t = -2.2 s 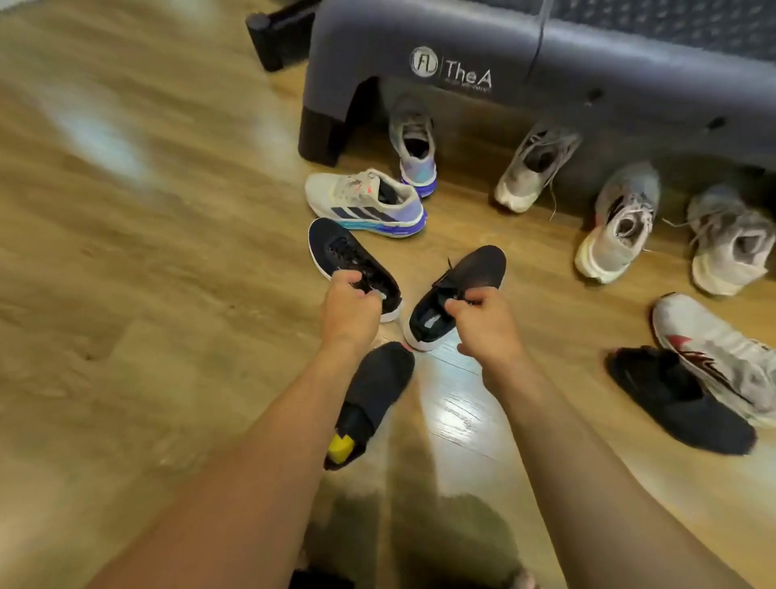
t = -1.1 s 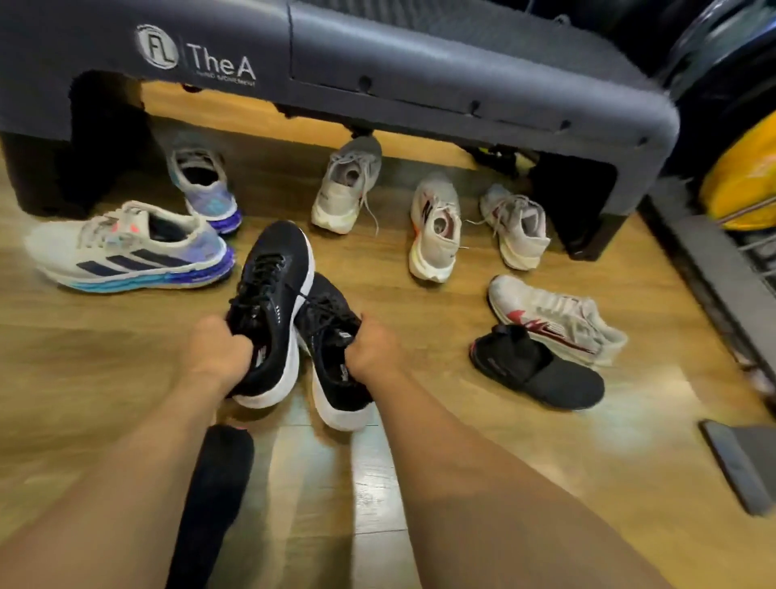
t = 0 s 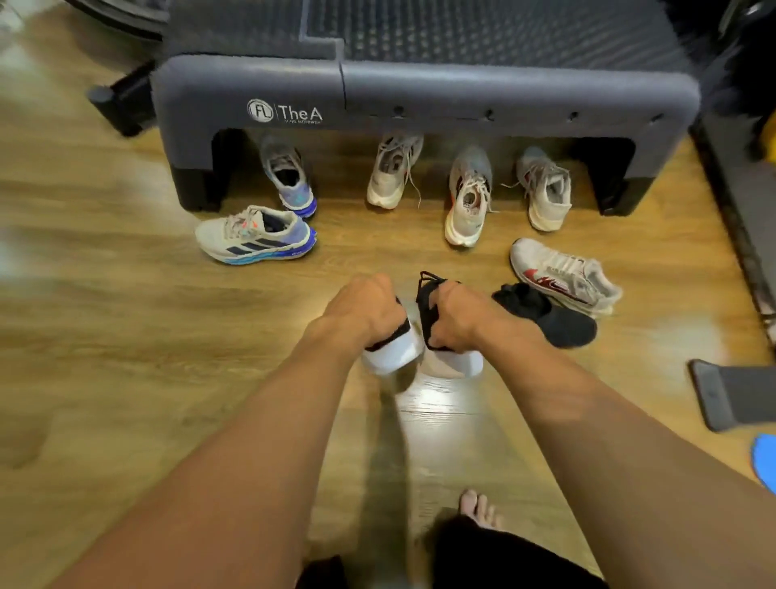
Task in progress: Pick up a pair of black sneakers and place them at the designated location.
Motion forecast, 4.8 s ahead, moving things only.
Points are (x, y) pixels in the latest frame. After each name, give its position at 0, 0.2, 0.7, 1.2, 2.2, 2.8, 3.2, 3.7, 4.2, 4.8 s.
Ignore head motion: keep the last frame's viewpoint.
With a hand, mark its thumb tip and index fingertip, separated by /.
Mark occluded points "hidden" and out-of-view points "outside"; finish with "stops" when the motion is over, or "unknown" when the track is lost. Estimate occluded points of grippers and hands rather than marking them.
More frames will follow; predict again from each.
black sneaker with white sole: (390, 340) (503, 258) hidden hidden hidden hidden hidden hidden hidden hidden
black sneaker with white sole: (444, 338) (650, 239) hidden hidden hidden hidden hidden hidden hidden hidden
left hand: (396, 309)/(390, 303) (562, 162)/(529, 157) unknown
right hand: (431, 331)/(428, 314) (643, 211)/(616, 179) unknown

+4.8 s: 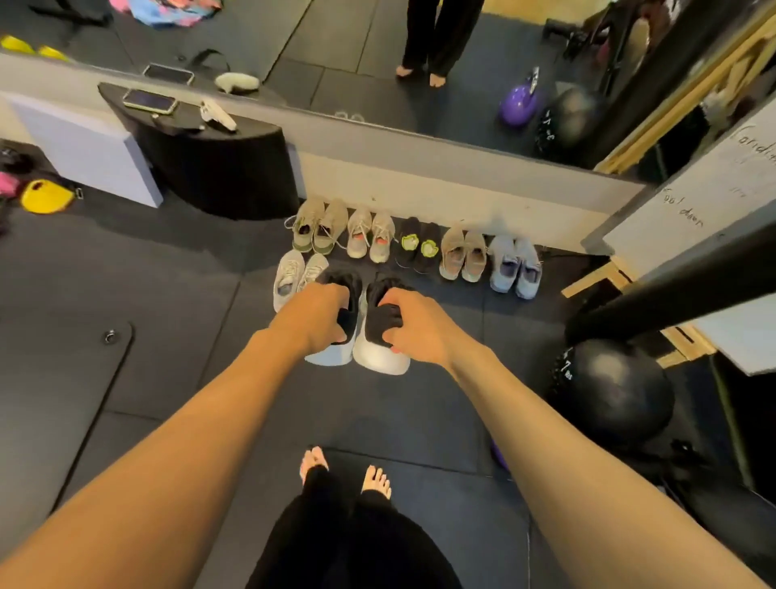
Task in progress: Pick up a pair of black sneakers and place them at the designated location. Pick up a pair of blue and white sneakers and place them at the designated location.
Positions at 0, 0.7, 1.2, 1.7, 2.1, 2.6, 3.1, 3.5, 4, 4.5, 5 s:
black sneaker with white sole: (339, 318) (347, 283) (350, 278) (342, 277) (334, 282) (334, 282) hidden hidden hidden hidden hidden
black sneaker with white sole: (383, 325) (372, 283) (370, 284) (360, 281) (355, 285) (355, 285) hidden hidden hidden hidden hidden
left hand: (337, 331)/(339, 309) (350, 305)/(349, 301) (349, 301)/(346, 299) (343, 285)/(342, 287) (296, 220)/(297, 221) outside unknown
right hand: (392, 332)/(382, 319) (370, 302)/(369, 296) (363, 308)/(360, 301) (351, 301)/(351, 295) (311, 220)/(306, 205) outside unknown

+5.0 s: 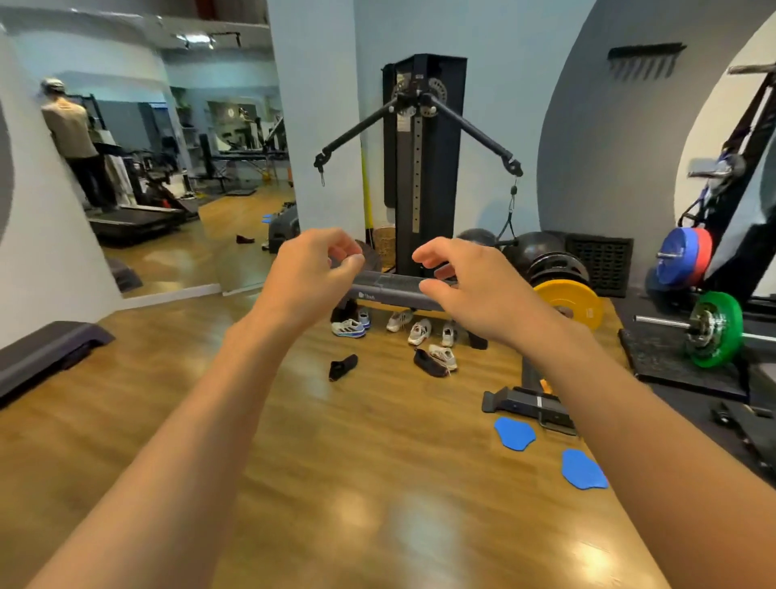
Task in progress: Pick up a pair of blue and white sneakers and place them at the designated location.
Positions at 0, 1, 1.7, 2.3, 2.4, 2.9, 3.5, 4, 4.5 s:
blue and white striped sneaker: (348, 328) (348, 328) (348, 328) (348, 328) (348, 328) (347, 328) (346, 332) (354, 318) (328, 232)
blue and white striped sneaker: (363, 318) (363, 318) (363, 318) (363, 318) (363, 318) (363, 317) (362, 322) (363, 317) (343, 229)
left hand: (357, 252)/(363, 255) (354, 206)/(356, 208) (348, 226)/(349, 227) (356, 281)/(357, 281) (356, 294)/(357, 294) (361, 322)/(357, 328) (352, 335)/(344, 337) (354, 309)/(350, 312) (334, 219)/(328, 216)
right hand: (418, 279)/(409, 250) (384, 209)/(379, 203) (361, 219)/(358, 218) (359, 275)/(355, 274) (360, 287)/(357, 287) (361, 316)/(362, 314) (359, 319)/(363, 323) (360, 306)/(360, 306) (336, 218)/(342, 215)

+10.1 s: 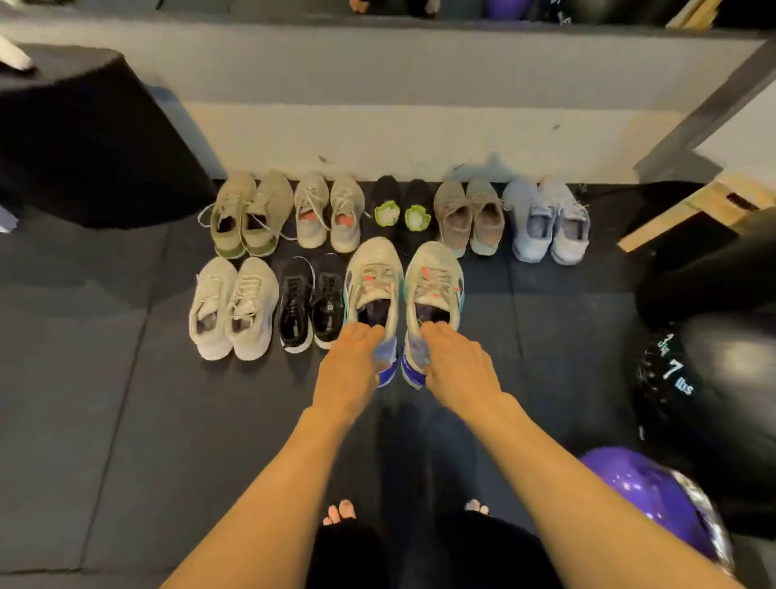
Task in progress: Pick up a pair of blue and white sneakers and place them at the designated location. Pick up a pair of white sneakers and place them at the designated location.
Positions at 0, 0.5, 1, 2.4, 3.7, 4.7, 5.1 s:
blue and white striped sneaker: (432, 306) (402, 302) (406, 305) hidden hidden hidden hidden
left hand: (382, 365)/(378, 352) (376, 331)/(376, 329) (375, 339)/(373, 333) unknown
right hand: (429, 361)/(428, 343) (401, 336)/(399, 324) (405, 344)/(406, 330) unknown

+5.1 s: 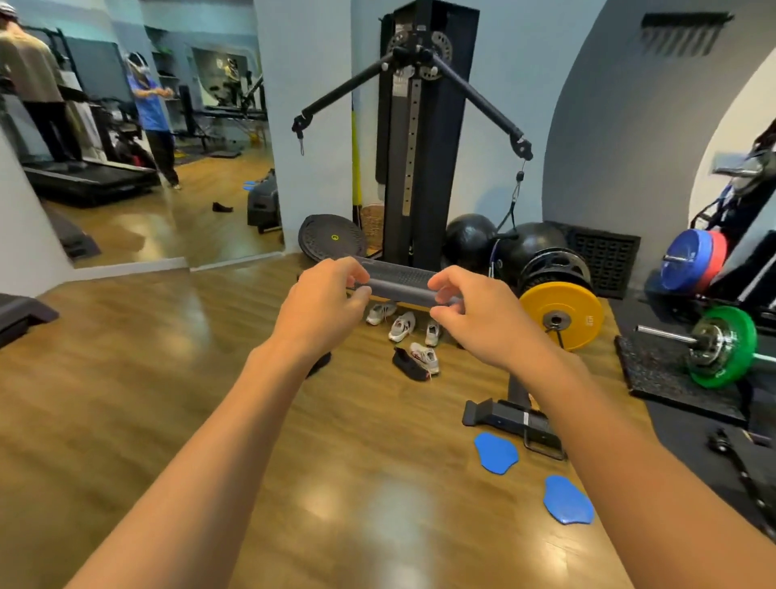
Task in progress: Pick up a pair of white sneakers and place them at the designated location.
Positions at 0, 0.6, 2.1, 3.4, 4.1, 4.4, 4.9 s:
white sneaker with orange accents: (381, 312) (381, 312) (381, 312) (377, 317) (377, 261) (389, 203) (421, 175)
white sneaker with orange accents: (403, 325) (403, 325) (403, 325) (396, 327) (394, 273) (408, 213) (436, 186)
left hand: (368, 282)/(368, 274) (375, 228)/(376, 226) (378, 269)/(379, 270) (379, 323)/(379, 322) (386, 254)/(383, 251) (401, 191)/(393, 190) (434, 157)/(426, 157)
right hand: (430, 304)/(424, 279) (415, 249)/(410, 243) (388, 275)/(387, 276) (387, 329)/(390, 328) (388, 262)/(393, 264) (400, 195)/(404, 199) (425, 161)/(427, 166)

